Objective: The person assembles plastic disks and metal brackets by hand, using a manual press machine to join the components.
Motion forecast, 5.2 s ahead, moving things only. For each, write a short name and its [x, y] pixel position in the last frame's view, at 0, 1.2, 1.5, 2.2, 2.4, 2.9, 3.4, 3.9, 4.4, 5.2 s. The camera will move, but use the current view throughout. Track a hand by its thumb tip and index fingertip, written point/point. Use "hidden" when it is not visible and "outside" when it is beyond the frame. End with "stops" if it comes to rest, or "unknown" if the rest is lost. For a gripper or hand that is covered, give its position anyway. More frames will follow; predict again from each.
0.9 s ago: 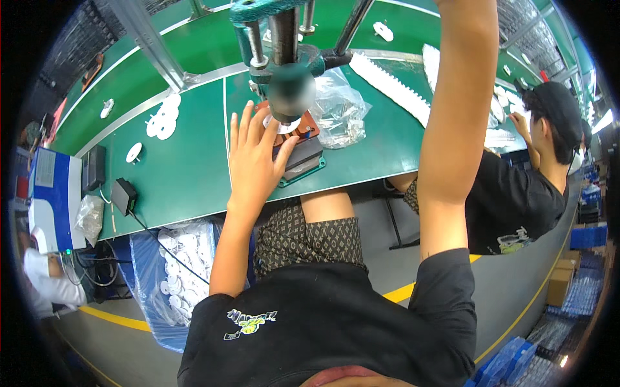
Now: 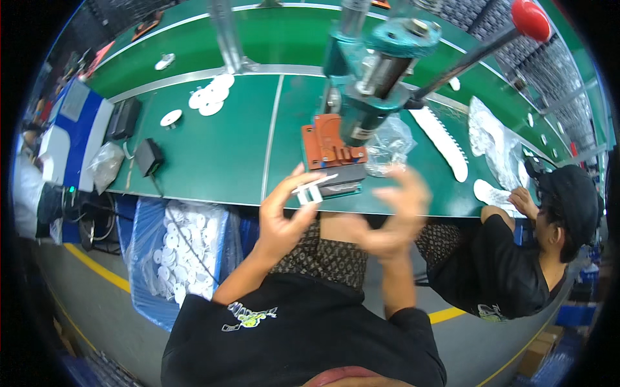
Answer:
white plastic disk with bracket: [313, 187] [422, 69] stops
white plastic disk: [171, 118] [173, 131] [239, 149] [302, 172] [295, 173] [278, 183] [280, 183] [284, 186] [291, 187] [326, 185]
small metal bracket: hidden hidden hidden [393, 152] [389, 156] [299, 195] [290, 193] hidden hidden hidden
left hand: [318, 201]/[314, 179] [166, 144]/[163, 129] [225, 161]/[220, 150] [282, 188]/[280, 173] [281, 191]/[280, 175] [287, 205]/[287, 185] [288, 203]/[288, 186] [287, 200]/[286, 183] [281, 198]/[280, 178] [303, 195]/[304, 184]
right hand: [339, 216]/[375, 186] [445, 174]/[457, 167] [403, 170]/[406, 163] [397, 156]/[393, 149] [395, 163]/[389, 145] [307, 198]/[306, 188] [295, 197]/[297, 193] [291, 189]/[294, 182] [283, 194]/[286, 180] [344, 211]/[349, 199]

